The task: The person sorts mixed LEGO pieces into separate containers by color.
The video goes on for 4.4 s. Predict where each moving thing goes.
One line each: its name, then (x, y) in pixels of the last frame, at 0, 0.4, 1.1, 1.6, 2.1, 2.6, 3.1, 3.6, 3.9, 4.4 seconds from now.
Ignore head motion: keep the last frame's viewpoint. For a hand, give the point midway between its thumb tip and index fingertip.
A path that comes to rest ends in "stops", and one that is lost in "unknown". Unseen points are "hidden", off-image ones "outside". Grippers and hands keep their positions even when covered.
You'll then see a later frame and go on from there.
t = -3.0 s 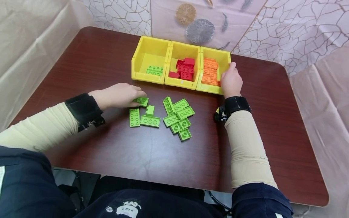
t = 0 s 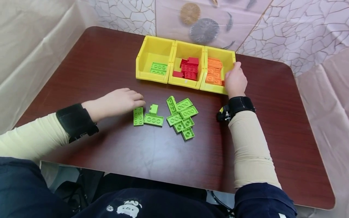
long green LEGO brick: (139, 116) (139, 118) (138, 93) (160, 58) (166, 60) (165, 63) (162, 63) stops
left hand: (143, 107) (143, 116) (141, 94) (160, 60) (165, 60) (167, 62) (167, 61) (161, 80) (164, 98) (163, 122)

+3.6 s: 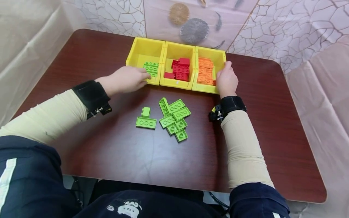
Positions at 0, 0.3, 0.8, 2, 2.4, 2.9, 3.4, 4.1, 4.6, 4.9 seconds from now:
long green LEGO brick: (146, 123) (146, 123) (151, 125) (151, 60) (155, 60) stops
long green LEGO brick: (164, 107) (164, 107) (164, 107) (164, 107) (164, 107) (164, 107) (164, 107) (165, 109) (151, 78) (148, 71)
left hand: (152, 81) (155, 100) (155, 124) (154, 63) (159, 61) (160, 63) (151, 75) (171, 105) (152, 75) (147, 67)

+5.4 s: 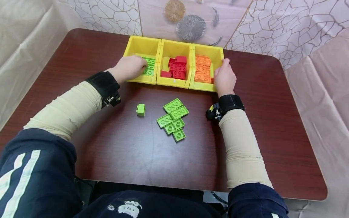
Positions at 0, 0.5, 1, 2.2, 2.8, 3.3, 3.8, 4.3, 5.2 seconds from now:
long green LEGO brick: (179, 112) (179, 112) (179, 112) (186, 107) (147, 66) (150, 64) (150, 64) (147, 65) (147, 65)
left hand: (148, 69) (149, 69) (172, 98) (188, 106) (152, 69) (155, 64) (156, 65) (159, 79) (180, 105)

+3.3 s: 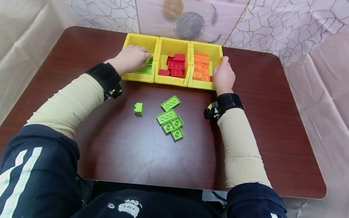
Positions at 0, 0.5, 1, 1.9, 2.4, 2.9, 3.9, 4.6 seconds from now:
long green LEGO brick: (171, 103) (171, 103) (171, 103) (175, 103) (161, 69) (148, 55) (145, 56) (145, 56)
left hand: (153, 62) (153, 63) (157, 77) (178, 104) (166, 70) (151, 52) (150, 65) (170, 119)

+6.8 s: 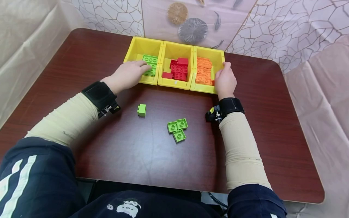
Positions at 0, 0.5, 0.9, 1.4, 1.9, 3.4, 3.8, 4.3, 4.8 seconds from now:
small square green LEGO brick: (142, 110) (142, 110) (142, 113) (143, 79) (151, 59) (153, 63) stops
small square green LEGO brick: (172, 127) (172, 127) (172, 127) (172, 127) (172, 127) (172, 127) (174, 127) (150, 85) (141, 59)
left hand: (152, 71) (153, 101) (152, 114) (153, 81) (159, 59) (173, 120) (179, 125) (156, 85) (144, 58)

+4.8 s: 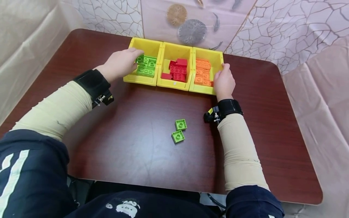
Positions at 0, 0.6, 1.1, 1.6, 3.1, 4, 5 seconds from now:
small square green LEGO brick: (140, 59) (144, 62) stops
small square green LEGO brick: (181, 125) (181, 125) (181, 125) (181, 125) (155, 83) (154, 56) (154, 57)
left hand: (143, 59) (148, 61) (150, 60) (151, 64) (161, 83) (158, 55) (172, 93)

